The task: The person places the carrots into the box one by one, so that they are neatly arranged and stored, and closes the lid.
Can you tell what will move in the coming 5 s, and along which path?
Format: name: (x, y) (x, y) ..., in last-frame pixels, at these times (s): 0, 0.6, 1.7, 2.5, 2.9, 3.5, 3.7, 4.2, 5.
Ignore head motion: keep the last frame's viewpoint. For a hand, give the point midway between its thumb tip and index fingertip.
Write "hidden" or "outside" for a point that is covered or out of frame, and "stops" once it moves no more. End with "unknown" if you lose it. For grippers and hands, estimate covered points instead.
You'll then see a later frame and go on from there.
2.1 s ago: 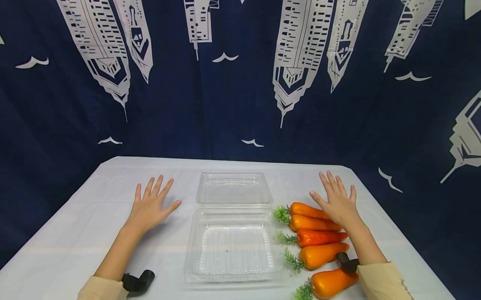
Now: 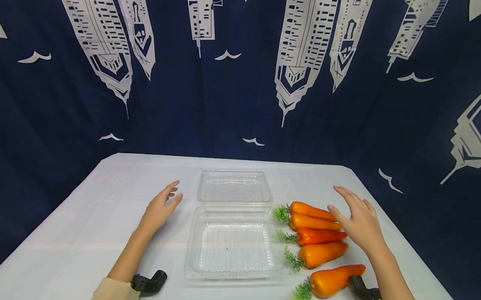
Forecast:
orange toy carrot with green leaves: (331, 281) (331, 281) (331, 281) (331, 281) (331, 283) (330, 281) (329, 281) (329, 277) (322, 252)
left hand: (185, 188) (192, 192) (204, 199) (208, 200) (209, 201) (207, 201) (206, 201) (206, 198) (206, 195)
right hand: (336, 196) (336, 208) (338, 242) (340, 266) (338, 275) (339, 282) (338, 281) (337, 277) (329, 252)

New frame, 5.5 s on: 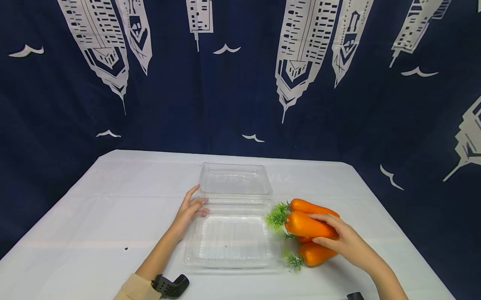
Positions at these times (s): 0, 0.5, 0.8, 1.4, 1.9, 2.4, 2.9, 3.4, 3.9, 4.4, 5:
orange toy carrot with green leaves: (308, 226) (291, 213) (281, 209) (265, 200) (245, 196) (239, 204) (254, 201) (247, 202) (237, 215) (238, 218) (237, 218)
right hand: (316, 227) (300, 214) (292, 211) (275, 202) (257, 198) (252, 206) (266, 202) (260, 204) (249, 214) (250, 218) (252, 220)

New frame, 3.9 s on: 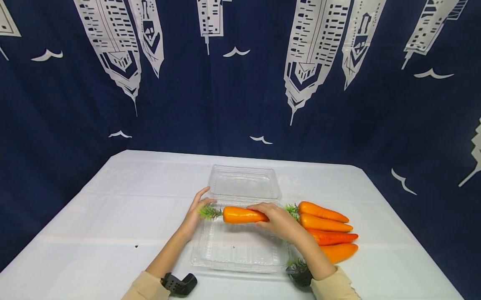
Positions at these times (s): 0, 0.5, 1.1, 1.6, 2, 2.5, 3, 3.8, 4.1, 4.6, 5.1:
right hand: (257, 216) (257, 220) (260, 222) (260, 223) (261, 222) (263, 218) (265, 210) (275, 202) (278, 201) (283, 199) (293, 205)

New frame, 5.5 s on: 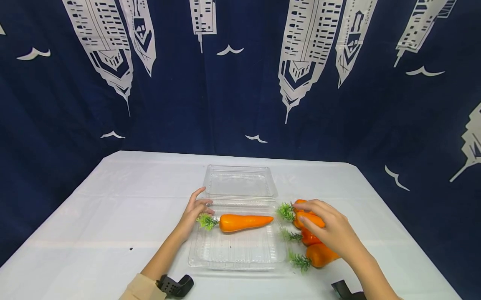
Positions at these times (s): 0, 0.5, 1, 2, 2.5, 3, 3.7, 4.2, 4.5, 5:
right hand: (302, 213) (317, 225) (334, 232) (343, 245) (339, 251) (335, 255) stops

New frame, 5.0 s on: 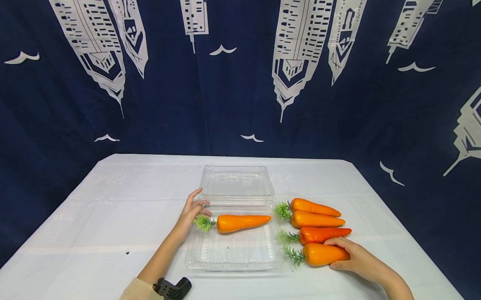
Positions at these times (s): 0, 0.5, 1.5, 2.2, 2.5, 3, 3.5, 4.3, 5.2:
orange toy carrot with green leaves: (324, 254) (325, 253) (332, 248) (340, 244) (339, 239) (344, 235) (340, 234) (335, 228) (316, 223)
right hand: (331, 255) (331, 253) (338, 247) (344, 243) (345, 238) (347, 234) (343, 233) (341, 229) (325, 224)

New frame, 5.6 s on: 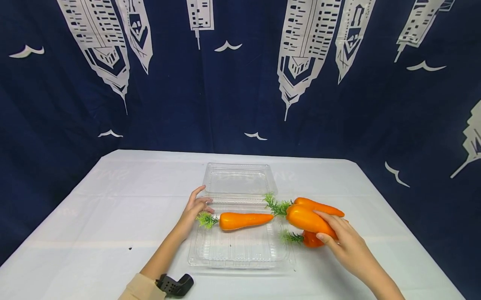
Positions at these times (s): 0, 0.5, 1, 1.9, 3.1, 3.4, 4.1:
orange toy carrot with green leaves: (310, 221) (295, 221) (282, 221) (266, 220) (245, 228) (243, 230) (242, 232)
right hand: (320, 223) (305, 222) (292, 224) (274, 221) (253, 227) (251, 228) (249, 230)

